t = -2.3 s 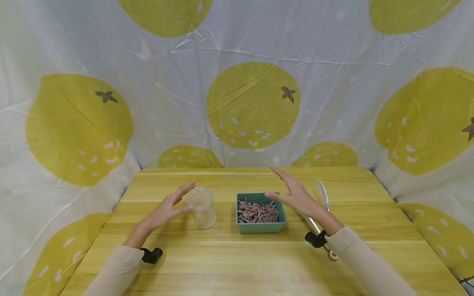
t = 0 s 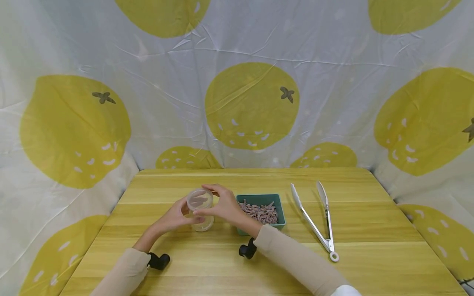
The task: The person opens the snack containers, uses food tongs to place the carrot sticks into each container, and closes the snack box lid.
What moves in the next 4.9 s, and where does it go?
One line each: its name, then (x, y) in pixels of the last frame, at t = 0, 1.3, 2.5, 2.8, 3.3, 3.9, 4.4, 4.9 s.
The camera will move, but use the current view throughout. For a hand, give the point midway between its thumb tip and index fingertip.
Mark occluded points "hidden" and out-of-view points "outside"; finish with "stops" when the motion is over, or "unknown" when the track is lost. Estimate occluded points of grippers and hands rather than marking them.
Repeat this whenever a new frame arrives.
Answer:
clear plastic jar: (201, 214) (213, 218) (230, 228) (229, 228) (232, 233) (230, 231) (232, 224) (232, 225)
clear round screw lid: (199, 200) (220, 201) (242, 210) (242, 211) (244, 215) (243, 211) (244, 207) (243, 206)
left hand: (198, 206) (214, 209) (233, 219) (234, 221) (236, 228) (232, 228) (233, 222) (234, 223)
right hand: (193, 200) (214, 202) (238, 213) (238, 214) (239, 218) (236, 214) (236, 208) (235, 207)

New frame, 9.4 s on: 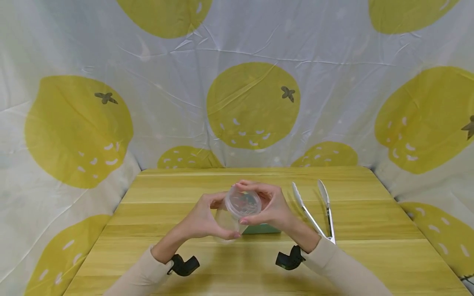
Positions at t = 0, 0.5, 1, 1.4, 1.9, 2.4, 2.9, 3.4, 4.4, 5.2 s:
clear plastic jar: (235, 217) (234, 227) (233, 225) (234, 223) (234, 223) (233, 220) (232, 218) (234, 222) (232, 224) (233, 217)
left hand: (236, 218) (233, 227) (235, 226) (235, 223) (235, 222) (234, 221) (235, 219) (236, 223) (234, 224) (234, 217)

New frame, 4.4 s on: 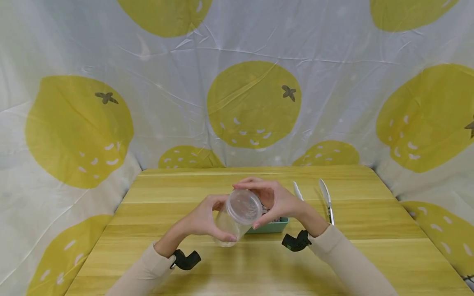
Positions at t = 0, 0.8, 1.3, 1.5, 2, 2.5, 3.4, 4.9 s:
clear plastic jar: (233, 224) (234, 217) (233, 217) (231, 213) stops
clear round screw lid: (244, 206) (244, 199) (243, 198) (240, 192) (240, 193) (241, 193) (244, 197) (246, 197)
left hand: (235, 224) (235, 217) (235, 217) (233, 212) (234, 212) (234, 213) (235, 215) (237, 211)
right hand: (239, 206) (235, 201) (238, 197) (239, 193) (235, 194) (237, 193) (237, 199) (242, 194)

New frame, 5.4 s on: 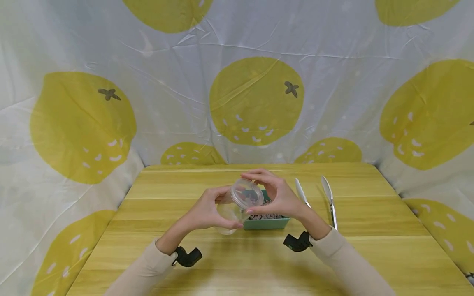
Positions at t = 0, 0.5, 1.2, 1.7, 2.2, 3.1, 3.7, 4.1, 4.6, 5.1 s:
clear plastic jar: (236, 210) (236, 213) (235, 213) (235, 213) (234, 211) (235, 211) (235, 212) (234, 212) (225, 208) (218, 204)
clear round screw lid: (247, 194) (249, 198) (247, 197) (247, 197) (245, 194) (247, 195) (247, 195) (250, 193) (257, 195) (254, 211)
left hand: (238, 209) (239, 212) (238, 213) (238, 212) (237, 210) (238, 210) (238, 211) (237, 211) (229, 207) (219, 202)
right hand: (241, 194) (242, 200) (240, 199) (242, 198) (241, 195) (242, 193) (240, 196) (242, 193) (249, 196) (245, 213)

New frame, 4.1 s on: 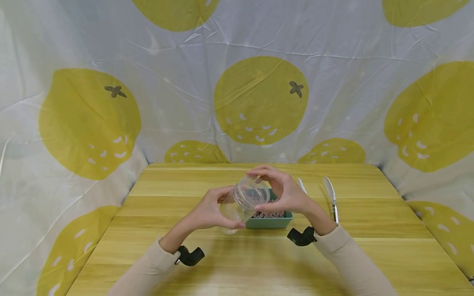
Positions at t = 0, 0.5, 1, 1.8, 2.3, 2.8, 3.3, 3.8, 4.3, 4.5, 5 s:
clear plastic jar: (238, 210) (229, 206) (222, 201) (220, 201) (220, 201) (222, 201) (223, 203) stops
clear round screw lid: (254, 192) (261, 194) (257, 209) (239, 248) (232, 259) (232, 265) (233, 270) stops
left hand: (240, 209) (232, 205) (223, 200) (221, 199) (221, 198) (223, 200) (224, 202) stops
right hand: (246, 191) (253, 194) (248, 211) (231, 251) (224, 263) (223, 266) (224, 273) (224, 274) stops

